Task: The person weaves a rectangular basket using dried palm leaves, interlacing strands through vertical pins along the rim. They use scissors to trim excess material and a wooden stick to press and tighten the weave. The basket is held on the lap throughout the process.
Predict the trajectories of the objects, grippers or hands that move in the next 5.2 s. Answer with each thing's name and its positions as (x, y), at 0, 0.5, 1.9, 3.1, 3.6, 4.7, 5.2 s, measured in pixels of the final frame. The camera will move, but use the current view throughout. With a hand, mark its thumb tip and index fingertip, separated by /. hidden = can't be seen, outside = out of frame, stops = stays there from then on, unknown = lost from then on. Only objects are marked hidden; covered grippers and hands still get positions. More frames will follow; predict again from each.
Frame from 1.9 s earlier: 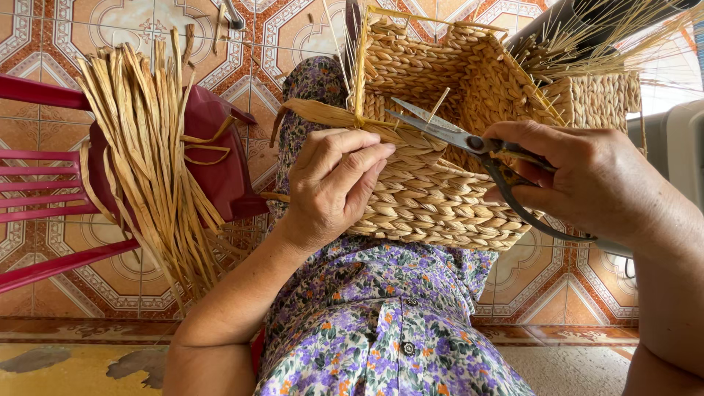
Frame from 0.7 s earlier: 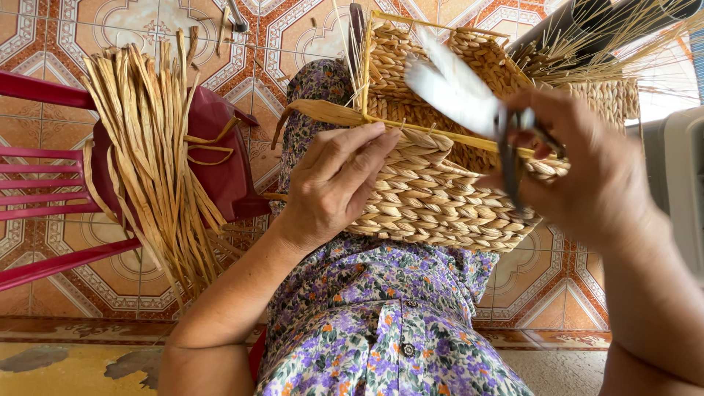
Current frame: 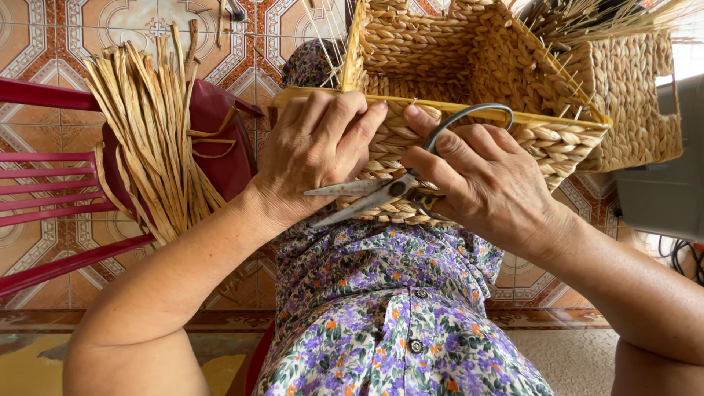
rectangular woven basket with yellow rim: (462, 105) (462, 111) (471, 123) (503, 115) (419, 113) (413, 110) (398, 101)
metal scissors with dark handles: (397, 189) (371, 178) (650, 139) stops
dried palm leaf strand: (288, 97) (288, 97) (288, 97) (508, 62) (451, 145) (501, 82) (593, 71)
dried palm leaf strand: hidden hidden hidden (471, 83) (440, 187) (444, 162) (512, 142)
left hand: (357, 135)/(376, 103) (369, 140)/(378, 108) (355, 159)/(333, 148) (296, 34)/(302, 25) (289, 110)/(289, 101) (505, 105)/(499, 94) (536, 117)/(538, 106)
right hand: (432, 205)/(409, 152) (416, 167)/(406, 136) unknown

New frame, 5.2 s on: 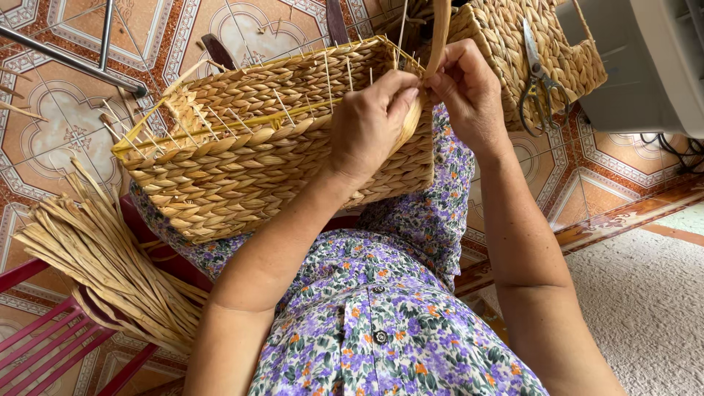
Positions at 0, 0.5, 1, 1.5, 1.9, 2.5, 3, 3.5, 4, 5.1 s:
dried palm leaf strand: (439, 33) (367, 110) (304, 123) (280, 129) (223, 142) (239, 196) (265, 137) (284, 198) (292, 143) (220, 214)
dried palm leaf strand: (407, 126) (378, 159) (400, 129) (409, 111) (360, 108) (311, 47) (260, 228) (279, 69) (384, 116) (362, 29)
left hand: (416, 94)/(413, 82) (369, 111)/(366, 105) (408, 133)/(391, 97) (413, 121)/(389, 94) (363, 122)/(357, 108) (397, 73)/(390, 69) (377, 132)/(358, 89) (396, 122)/(380, 92) (371, 117)/(358, 97) (360, 85)/(367, 68)
right hand: (428, 73)/(433, 69) (414, 81)/(424, 84) (409, 85)/(417, 84) (415, 79)/(419, 82) (404, 107)/(399, 91) (409, 76)/(410, 71) (391, 88)/(388, 85) (405, 79)/(404, 72) (397, 95)/(390, 91) (381, 79)/(385, 77)

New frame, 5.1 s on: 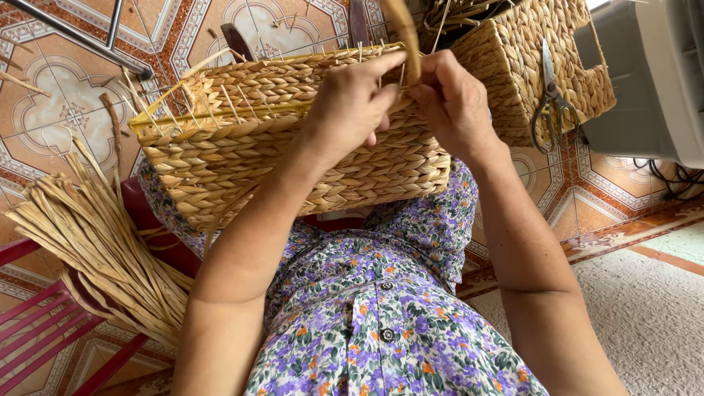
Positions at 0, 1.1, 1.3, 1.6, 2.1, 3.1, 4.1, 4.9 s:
dried palm leaf strand: (236, 204) (365, 108) (380, 102) (366, 105) (305, 45) (352, 107) (334, 114) (271, 123)
dried palm leaf strand: (403, 27) (220, 182) (263, 192) hidden hidden hidden (344, 140) (344, 132)
left hand: (393, 84)/(401, 67) (365, 111)/(353, 108) (376, 99)/(368, 107) (357, 90)/(348, 101) (388, 90)/(380, 88) (345, 114)/(339, 106) (322, 127)/(306, 111) (349, 106)/(339, 94)
right hand: (415, 81)/(420, 79) (390, 109)/(389, 92) (391, 95)/(392, 91) (386, 104)/(391, 94) (408, 82)/(414, 74) (376, 102)/(377, 92) (375, 87)/(379, 88) (365, 91)/(369, 86)

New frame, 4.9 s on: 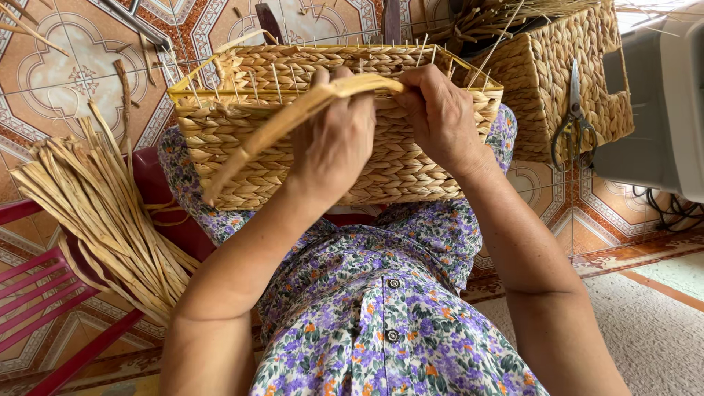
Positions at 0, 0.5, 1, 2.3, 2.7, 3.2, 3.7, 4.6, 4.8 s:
rectangular woven basket with yellow rim: (336, 126) (338, 124) (337, 125) (340, 124) (342, 122) (341, 123) (342, 125) (343, 126) (351, 124)
dried palm leaf strand: (303, 108) (278, 125) (258, 130) (245, 139) (330, 108) (344, 96) (265, 83) (288, 70) (356, 172)
dried palm leaf strand: (376, 125) (375, 119) (387, 107) (310, 95) (332, 129) (314, 99) (293, 66) (330, 159) (358, 124)
left hand: (387, 100)/(379, 86) (365, 110)/(355, 91) (352, 129)/(354, 91) (381, 105)/(378, 100) (308, 115)/(301, 118) (332, 115)/(331, 105) (355, 131)/(319, 134) (347, 97)/(338, 80) (366, 101)/(351, 94)
right hand: (403, 87)/(408, 82) (391, 91)/(392, 85) (401, 77)/(403, 72) (382, 81)/(380, 79) (379, 89)/(385, 86) (363, 111)/(361, 90) (363, 89)/(365, 79) (381, 111)/(366, 96) (385, 109)/(378, 94)

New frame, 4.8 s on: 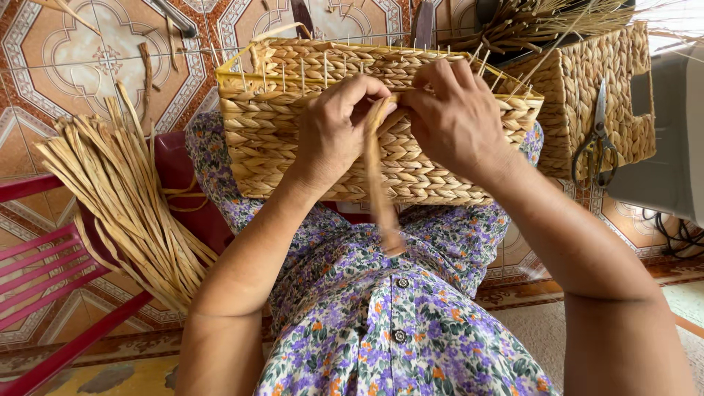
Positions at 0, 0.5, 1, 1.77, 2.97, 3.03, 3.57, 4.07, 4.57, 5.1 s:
rectangular woven basket with yellow rim: (376, 123) (375, 118) (366, 116) (365, 120) (372, 116) (371, 115) (380, 119) (391, 119) (394, 124) (393, 131)
dried palm leaf strand: (376, 171) (384, 156) (386, 107) (377, 91) (271, 101) (268, 103) (280, 120) (289, 133) (290, 127) (354, 111)
dried palm leaf strand: (387, 123) hidden hidden (385, 136) (385, 136) (385, 136) (385, 136) (385, 136) (385, 136) (356, 102)
left hand: (394, 101)/(380, 93) (400, 98)/(390, 93) (396, 106)/(391, 87) (351, 116)/(362, 101) (301, 134)/(271, 81) (310, 124)/(297, 83) (282, 120)/(274, 114) (258, 144)/(250, 120) (305, 160)/(291, 139) (354, 102)/(348, 94)
right hand: (410, 110)/(406, 95) (401, 72)/(388, 71) (400, 92)/(387, 89) (394, 85)/(380, 76) outside (470, 48)/(501, 10) (511, 85)/(553, 53) (538, 105)/(529, 84) (536, 100)/(529, 87) (379, 101)/(380, 89)

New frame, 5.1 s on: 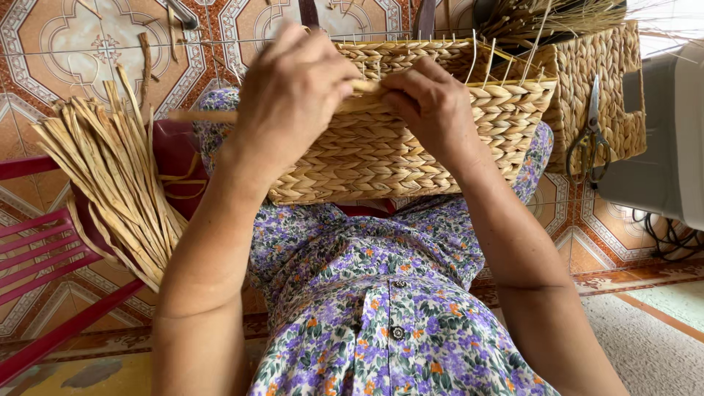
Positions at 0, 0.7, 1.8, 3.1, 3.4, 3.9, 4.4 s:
rectangular woven basket with yellow rim: (396, 123) (393, 120) (395, 120) (393, 125) (392, 121) (387, 123) (366, 120)
dried palm leaf strand: (357, 102) (289, 133) (337, 42) (318, 108) (244, 151) (336, 128) (313, 147)
dried palm leaf strand: (365, 86) (359, 91) hidden (318, 93) (339, 82) hidden hidden
left hand: (359, 92)/(353, 84) (398, 117)/(395, 121) (377, 110)/(344, 109) (315, 80)/(315, 73) (347, 86)/(346, 84) (322, 109)/(309, 113) (200, 134)/(197, 122)
right hand: (382, 94)/(384, 82) (388, 85)/(389, 86) (381, 88)/(388, 83) (352, 97)/(356, 93) (367, 88)/(370, 84) (356, 96)/(355, 96) (413, 101)/(408, 105)

